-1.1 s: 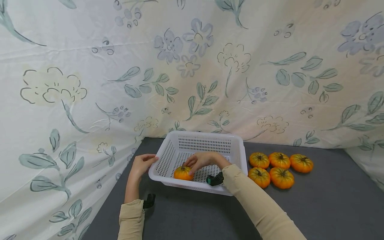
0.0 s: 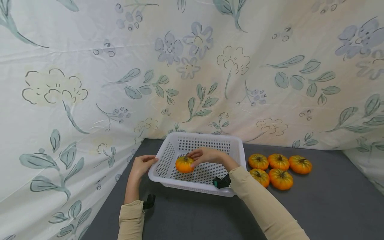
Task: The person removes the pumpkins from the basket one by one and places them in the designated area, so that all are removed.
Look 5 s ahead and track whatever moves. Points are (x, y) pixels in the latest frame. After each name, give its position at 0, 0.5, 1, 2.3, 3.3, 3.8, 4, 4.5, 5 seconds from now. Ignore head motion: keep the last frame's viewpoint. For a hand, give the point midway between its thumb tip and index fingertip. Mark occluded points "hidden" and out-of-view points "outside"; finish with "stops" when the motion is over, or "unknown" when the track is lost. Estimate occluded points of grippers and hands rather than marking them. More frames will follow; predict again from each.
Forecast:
small orange pumpkin: (185, 165) (189, 161) (194, 156) (224, 151) (256, 152) (273, 155) (279, 157) (292, 164) (300, 168)
right hand: (190, 162) (194, 158) (201, 154) (232, 149) (267, 151) (284, 154) (291, 157) (304, 164) (312, 172)

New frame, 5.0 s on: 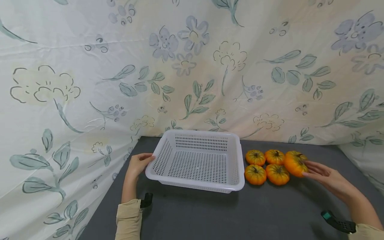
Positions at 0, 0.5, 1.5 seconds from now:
small orange pumpkin: (296, 164) (300, 173) (301, 176)
right hand: (307, 167) (312, 173) (312, 175)

